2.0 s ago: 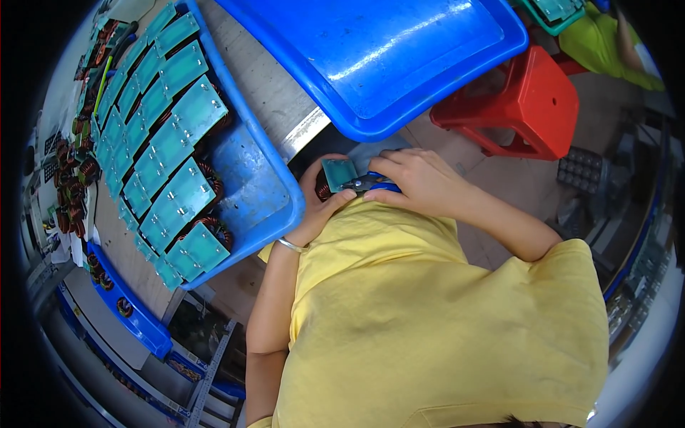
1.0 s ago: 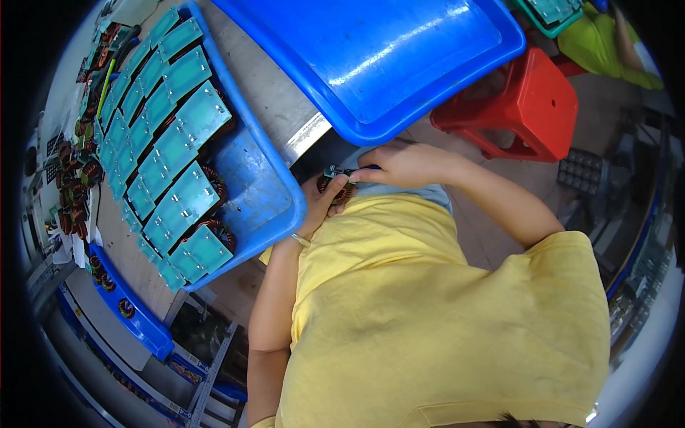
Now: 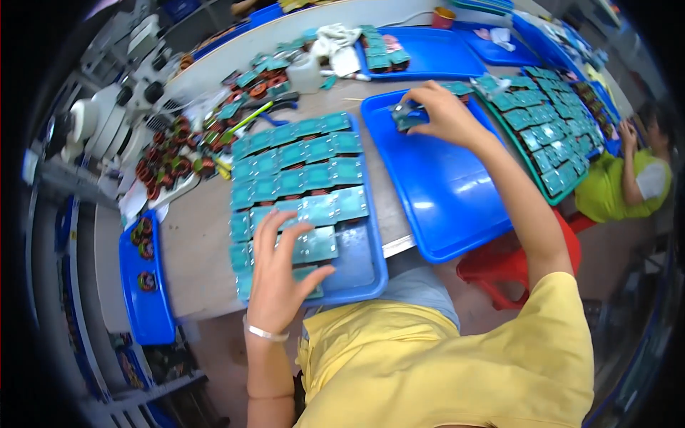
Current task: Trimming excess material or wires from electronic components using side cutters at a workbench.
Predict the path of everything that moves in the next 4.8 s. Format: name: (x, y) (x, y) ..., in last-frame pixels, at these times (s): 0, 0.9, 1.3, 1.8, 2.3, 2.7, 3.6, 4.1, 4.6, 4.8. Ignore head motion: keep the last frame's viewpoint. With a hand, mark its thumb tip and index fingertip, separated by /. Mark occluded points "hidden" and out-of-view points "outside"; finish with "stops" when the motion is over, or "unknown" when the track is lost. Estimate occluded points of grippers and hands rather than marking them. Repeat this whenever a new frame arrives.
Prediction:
blue-handled side cutters: (410, 284) (385, 231) (417, 229) (432, 260) (418, 268) (408, 283) (419, 259) (425, 232) (416, 245) (424, 234)
green board with copper coil: (408, 117) (398, 102) stops
green board with copper coil: (319, 245) (346, 264) (359, 253) (366, 246) (362, 244) (358, 247) (362, 253) (359, 271) (326, 263) (230, 214)
left hand: (331, 273)/(312, 238) (357, 289)/(335, 239) (342, 273)/(329, 230) (344, 265)/(345, 234) (354, 265)/(354, 234) (360, 272)/(356, 232) (342, 273)/(362, 238) (334, 264)/(368, 242) (299, 262)/(335, 226) (225, 215)/(210, 194)
right hand: (415, 130)/(407, 102) (376, 254)/(359, 244) (388, 268)/(379, 237) (375, 285)/(393, 243) (366, 282)/(386, 246) (364, 284)/(382, 255) (373, 275)/(389, 240) (386, 265)/(391, 220) (380, 272)/(379, 233) (397, 257)/(393, 226)

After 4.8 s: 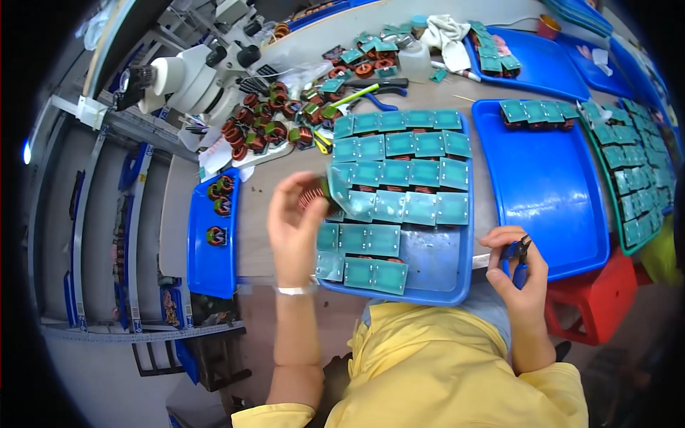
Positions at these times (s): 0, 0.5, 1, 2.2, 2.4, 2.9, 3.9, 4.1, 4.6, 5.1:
blue-handled side cutters: (517, 260) (492, 254) (451, 211) (507, 254) (508, 255) (513, 256) (524, 271) (506, 280) (494, 288) (475, 319)
green board with copper coil: (326, 195) (291, 146) (303, 150) stops
green board with copper coil: (453, 209) (453, 209) (449, 212) (460, 266) (468, 277) (473, 279) (478, 277) (463, 275) (448, 299) (422, 305)
left hand: (322, 196)/(307, 170) (302, 157)/(289, 141) (392, 228)/(390, 203) (449, 281)/(452, 250) (431, 278)/(469, 274) (439, 280)/(472, 273) (444, 299)/(465, 260) (443, 296)/(465, 260) (392, 302)/(466, 282) (364, 301)/(444, 320)
right hand: (486, 275)/(491, 245) (470, 263)/(475, 239) (455, 231)/(460, 196) (475, 281)/(484, 240) (474, 289)/(479, 235) (472, 292)/(488, 238) (468, 304)/(501, 243) (457, 302)/(488, 249) (453, 322)/(467, 273) (437, 339)/(449, 289)

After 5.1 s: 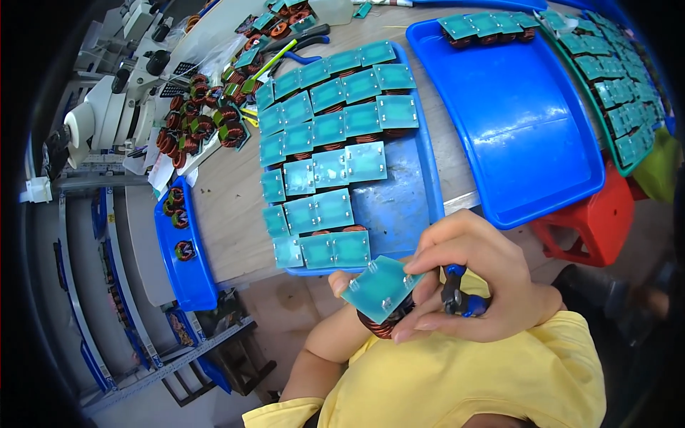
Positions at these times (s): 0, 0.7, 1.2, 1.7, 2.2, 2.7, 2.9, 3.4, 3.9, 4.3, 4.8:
blue-handled side cutters: (457, 296) (425, 287) (483, 204) (492, 211) (489, 215) (495, 228) (495, 229) (466, 235) (484, 241) (491, 247) (488, 246)
green board with copper coil: (382, 294) (370, 288) (427, 220) (438, 229) (436, 231) (425, 243) (424, 243) (407, 259) (416, 255) (420, 258) (420, 252)
left hand: (325, 289)/(422, 297) (332, 261)/(403, 263) (432, 249)/(419, 188) (439, 257)/(420, 196) (440, 262)/(419, 200) (427, 267)/(416, 202) (418, 265)/(420, 198) (359, 278)/(433, 229) (368, 268)/(428, 223) (380, 273)/(433, 227) (370, 257)/(436, 232)
right hand: (415, 325)/(414, 266) (400, 325)/(398, 262) (451, 236)/(449, 194) (469, 232)/(452, 200) (465, 235)/(453, 201) (458, 255)/(451, 206) (456, 255)/(449, 208) (436, 265)/(430, 218) (446, 266)/(444, 228) (449, 278)/(450, 233) (450, 270)/(445, 226)

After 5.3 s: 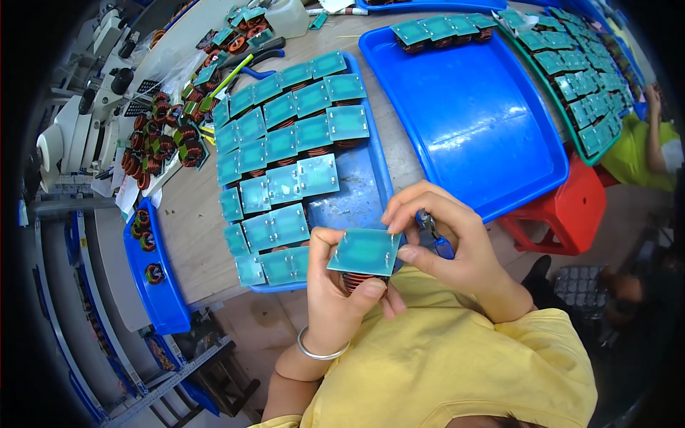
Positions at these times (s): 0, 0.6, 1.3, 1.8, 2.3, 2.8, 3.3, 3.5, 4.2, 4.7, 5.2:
blue-handled side cutters: (432, 234) (418, 222) (420, 221) (448, 229) (471, 210) (424, 227) (400, 262) (400, 265) (404, 261) (397, 267) (401, 272)
green board with copper coil: (365, 258) (361, 254) (337, 246) (336, 256) (338, 262) (336, 260) (304, 273) (302, 277) (315, 265) (313, 262) (323, 268)
left hand: (383, 277)/(348, 245) (388, 265)/(328, 241) (385, 270)/(325, 213) (299, 278)/(346, 209) (300, 290)/(355, 210) (267, 251)/(347, 208) (254, 246)/(339, 238) (257, 246)/(331, 257) (247, 257)/(340, 228) (360, 295)/(288, 223) (375, 294)/(290, 225)
right hand: (398, 253)/(395, 231) (389, 244)/(381, 222) (390, 253)/(375, 221) (404, 263)/(383, 230) (455, 239)/(415, 207) (404, 266)/(381, 209) (386, 305)/(356, 241) (385, 313)/(354, 248) (392, 306)/(379, 237) (393, 299)/(402, 242) (400, 301)/(411, 245)

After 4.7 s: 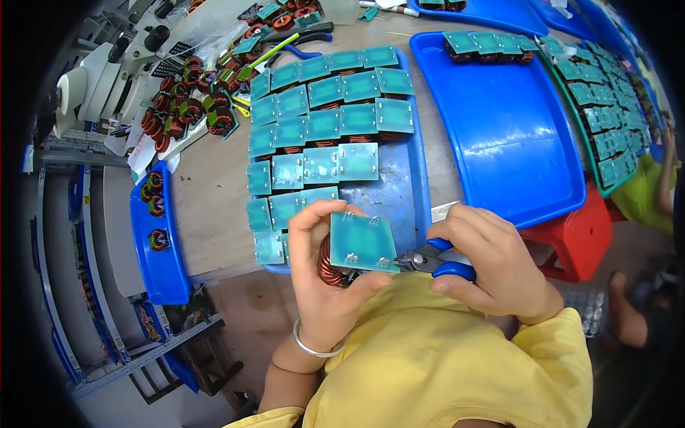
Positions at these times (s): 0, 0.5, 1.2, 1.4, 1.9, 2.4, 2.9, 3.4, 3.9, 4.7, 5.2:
blue-handled side cutters: (433, 261) (436, 266) (461, 283) (474, 287) (464, 280) (470, 272) (520, 288) (523, 295) (506, 278) (508, 264) (506, 271)
green board with copper coil: (356, 245) (364, 253) (393, 274) (420, 277) (437, 262) (433, 259) (474, 293) (469, 282) (448, 282) (448, 270) (445, 273)
left hand: (402, 283)/(332, 202) (411, 285)/(336, 204) (436, 304)/(384, 231) (452, 306)/(418, 239) (453, 276)/(435, 249) (447, 270)/(434, 250) (484, 306)/(473, 273) (465, 296)/(469, 256) (415, 283)/(457, 259) (424, 264)/(442, 242) (394, 259)/(446, 245)
right hand: (426, 292)/(439, 238) (431, 295)/(448, 242) (455, 303)/(472, 250) (462, 310)/(486, 259) (461, 285)/(463, 286) (466, 264)/(468, 283) (492, 309)/(497, 279) (485, 306)/(497, 278) (469, 296)/(483, 262) (471, 278)/(491, 243) (468, 285)/(485, 252)

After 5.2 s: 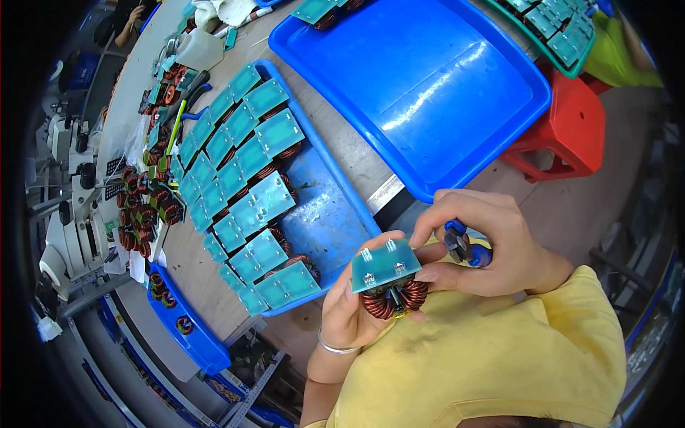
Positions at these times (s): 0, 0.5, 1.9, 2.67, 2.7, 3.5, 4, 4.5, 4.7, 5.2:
blue-handled side cutters: (462, 246) (466, 240) (470, 283) (483, 280) (483, 281) (479, 286) (478, 288) (474, 283) (473, 282) (472, 290)
green board with copper coil: (389, 275) (378, 289) (412, 288) (431, 273) (430, 274) (423, 283) (425, 284) (427, 280) stops
left hand: (323, 287)/(393, 233) (342, 332)/(399, 243) (451, 303)/(415, 250) (458, 297)/(439, 254) (459, 298)/(439, 252) (456, 302)/(427, 248) (459, 302)/(428, 251) (455, 299)/(430, 252) (454, 297)/(429, 251) (459, 306)/(429, 247)
right hand: (422, 277)/(421, 238) (432, 275)/(437, 230) (467, 304)/(484, 260) (480, 303)/(495, 269) (481, 304)/(496, 269) (477, 302)/(498, 265) (476, 310)/(494, 265) (469, 303)/(488, 265) (468, 304)/(485, 266) (466, 313)/(486, 269)

